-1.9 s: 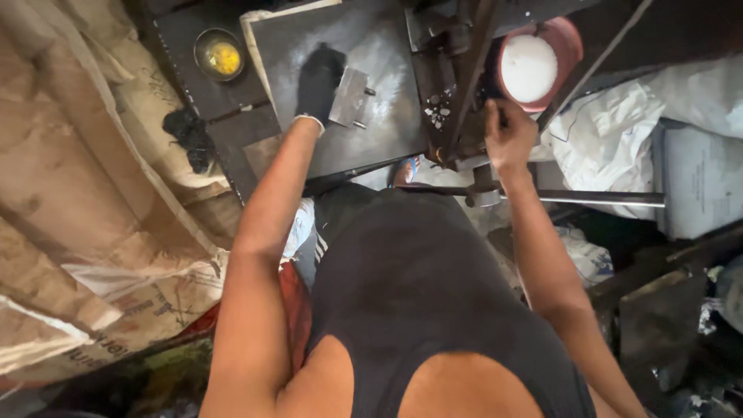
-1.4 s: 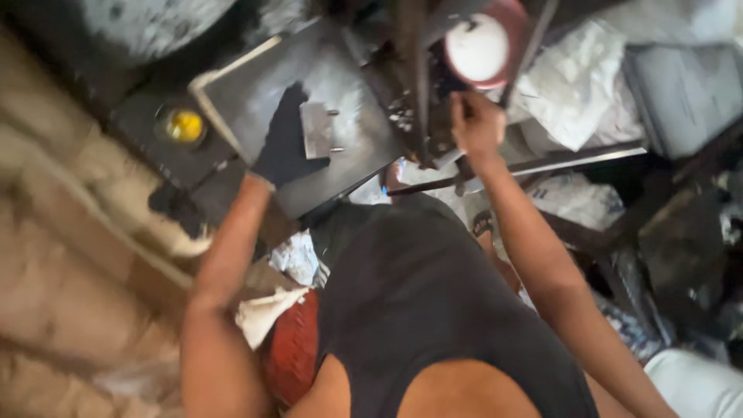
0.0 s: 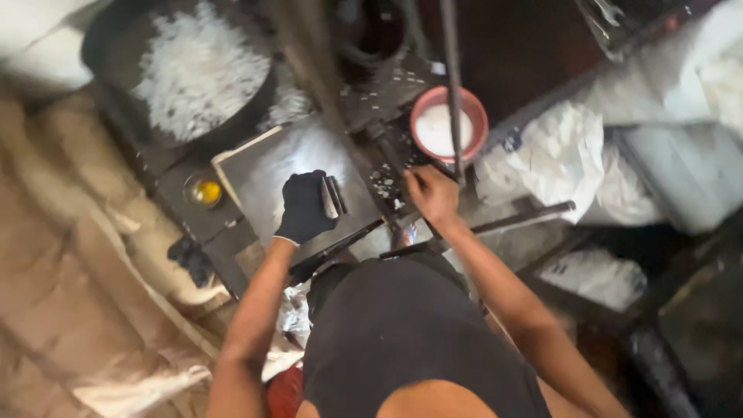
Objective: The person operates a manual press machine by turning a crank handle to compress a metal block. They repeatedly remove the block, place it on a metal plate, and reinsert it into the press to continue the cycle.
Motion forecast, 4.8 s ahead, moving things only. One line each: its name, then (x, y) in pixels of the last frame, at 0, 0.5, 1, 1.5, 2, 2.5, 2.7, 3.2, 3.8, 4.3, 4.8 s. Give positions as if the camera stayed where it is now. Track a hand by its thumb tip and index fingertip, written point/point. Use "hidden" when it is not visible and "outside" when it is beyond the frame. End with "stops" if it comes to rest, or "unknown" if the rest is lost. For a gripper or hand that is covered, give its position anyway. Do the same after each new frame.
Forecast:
steel mold block with pins: (331, 196) (288, 208) (289, 205) (282, 205) (276, 218) (284, 207) (284, 207) (284, 207) (284, 207) (281, 202) (311, 148)
plain steel mold half: hidden hidden hidden hidden hidden hidden hidden (353, 142) (310, 211) (289, 207) (318, 154)
white molded plastic piece: hidden hidden (308, 210) (289, 163) hidden hidden hidden hidden hidden hidden hidden
left hand: (330, 215)/(323, 177) (264, 191)/(261, 183) (254, 188)/(260, 184) (265, 226)/(248, 214) (286, 226)/(259, 220) (308, 235)/(298, 233) (345, 213)/(333, 202) (347, 139)/(341, 133) (281, 249)/(270, 241) (294, 220)/(259, 203) (319, 166)/(298, 146)
right hand: (408, 173)/(410, 171) (309, 218)/(313, 215) (317, 210)/(317, 212) (304, 164)/(303, 167) (282, 203)/(255, 198) (308, 222)/(300, 213) (377, 192)/(378, 191) (401, 164)/(405, 165) (306, 223)/(315, 187) (312, 221)/(313, 206) (402, 167)/(406, 163)

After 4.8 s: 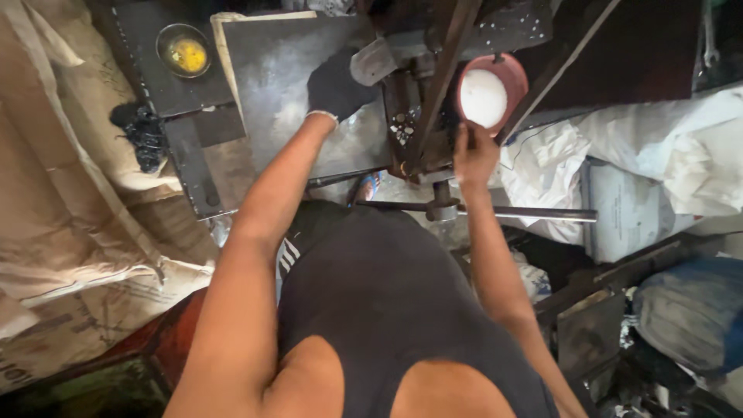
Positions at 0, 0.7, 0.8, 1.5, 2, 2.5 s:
steel mold block with pins: (370, 60) (402, 38) (402, 35) (400, 41) stops
steel crank handle bar: (476, 211) (476, 211) (476, 211) (460, 196) (456, 200) (458, 205)
left hand: (376, 86)/(358, 52) (418, 52)/(399, 32) (420, 50)/(403, 30) (332, 126)/(332, 124) (378, 193)/(378, 183) (371, 225)/(355, 220)
right hand: (465, 124)/(468, 120) (462, 125)/(464, 123) (464, 123)/(466, 123) (493, 185)/(501, 178) (442, 177)/(436, 180) (594, 144)/(581, 164)

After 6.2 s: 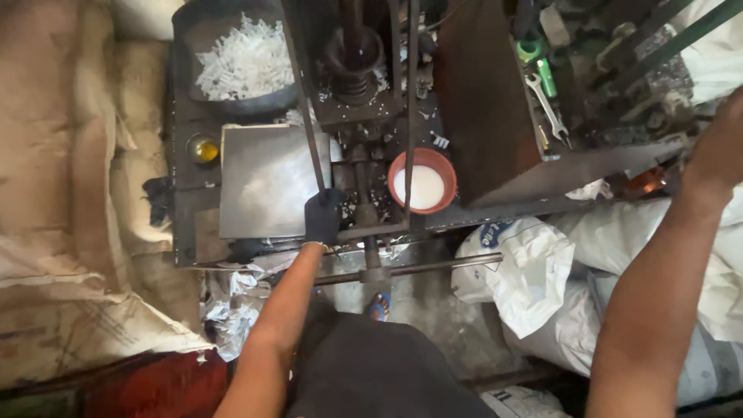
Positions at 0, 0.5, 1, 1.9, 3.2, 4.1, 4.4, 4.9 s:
left hand: (337, 191)/(342, 197) (342, 195)/(349, 202) (344, 193)/(347, 206) (333, 192)/(338, 195) (353, 192)/(350, 210) (337, 183)/(342, 191) (337, 193)/(341, 197) (322, 219)/(316, 212)
right hand: (733, 98)/(727, 101) (707, 115)/(707, 116) (621, 142)/(628, 141) (412, 178)/(411, 179) outside/(419, 1) (525, 151)/(527, 147) unknown

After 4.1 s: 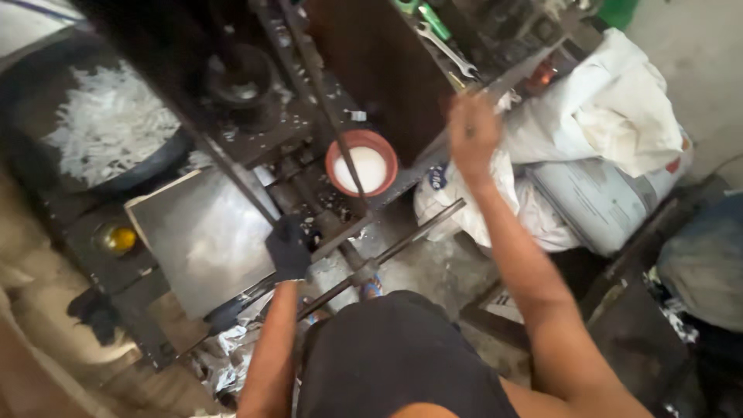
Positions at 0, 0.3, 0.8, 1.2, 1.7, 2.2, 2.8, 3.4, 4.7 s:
steel mold block with pins: (266, 175) (266, 175) (266, 175) (266, 175) (266, 175) (266, 175) (266, 175) hidden (191, 272)
steel crank handle bar: (381, 260) (381, 260) (381, 260) (390, 271) (396, 270) (399, 288) (394, 283) (383, 286) (383, 286)
left hand: (297, 219)/(305, 222) (302, 228)/(306, 228) (302, 261)/(291, 256) (320, 322)/(312, 331) (317, 328)/(311, 331) (319, 329)/(312, 325) (239, 284)/(248, 285) (266, 200)/(252, 189) (179, 318)/(181, 310)

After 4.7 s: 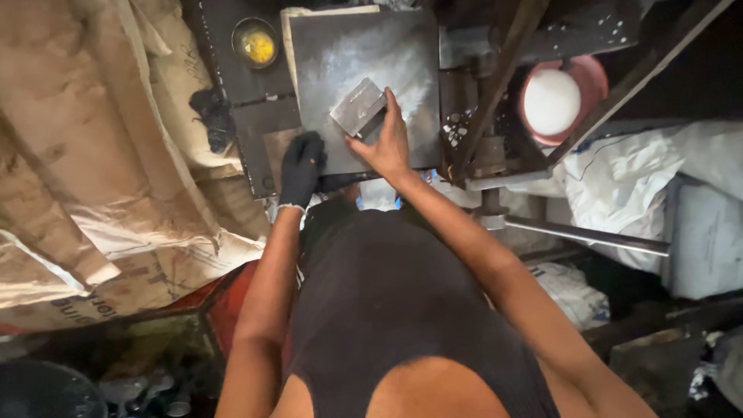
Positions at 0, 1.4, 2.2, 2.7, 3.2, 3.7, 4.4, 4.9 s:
steel mold block with pins: (355, 106) (331, 97) (366, 116) (404, 111) (403, 113) (363, 109) (370, 103) (351, 107)
white molded plastic piece: hidden hidden hidden hidden hidden hidden (384, 123) outside
left hand: (319, 145)/(319, 137) (430, 48)/(427, 42) (372, 110)/(369, 93) (413, 138)/(413, 74) (402, 131)/(413, 88) (364, 88)/(355, 62) (354, 70)/(353, 61) (354, 144)/(318, 104)
right hand: (350, 139)/(390, 88) (496, 120)/(500, 118) (505, 126)/(507, 127) (501, 128)/(505, 126) (502, 127)/(506, 124) (403, 142)/(402, 139) (398, 132)/(391, 135) (381, 15)/(375, 4)

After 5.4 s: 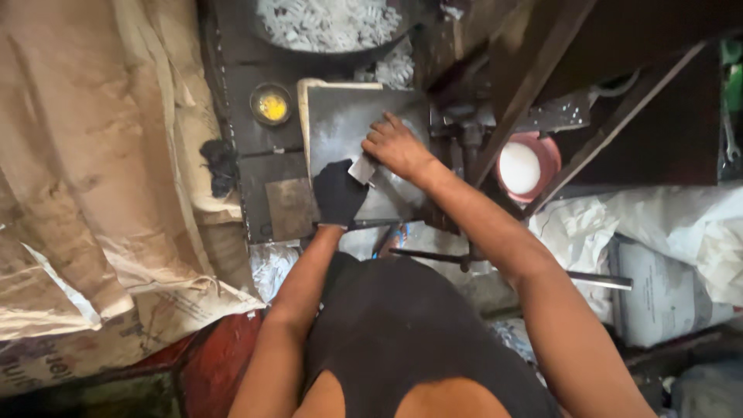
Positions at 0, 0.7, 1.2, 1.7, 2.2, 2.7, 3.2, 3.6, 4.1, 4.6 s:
steel mold block with pins: (363, 170) (369, 160) (369, 160) (369, 160) (371, 157) (429, 116) (452, 107) hidden hidden hidden
plain steel mold half: hidden hidden (444, 142) (401, 183) (383, 167) (438, 127) (456, 115) hidden hidden hidden
steel crank handle bar: (509, 267) (509, 267) (509, 267) (509, 267) (509, 267) (509, 267) (509, 267) (509, 267) (495, 252) (475, 245)
left hand: (365, 176)/(354, 167) (446, 153)/(434, 129) (444, 151)/(438, 138) (362, 196)/(351, 181) (383, 180)/(356, 147) (430, 141)/(423, 109) (453, 123)/(441, 103) (461, 122)/(449, 103) (369, 177)/(370, 176) (388, 244)/(380, 235)
right hand: (374, 151)/(367, 145) (510, 186)/(512, 186) (506, 186)/(509, 184) (397, 186)/(414, 163) (395, 184)/(393, 174) (505, 189)/(508, 184) (500, 187)/(503, 185) (496, 184)/(497, 183) (520, 257)/(528, 251) (432, 228)/(418, 230)

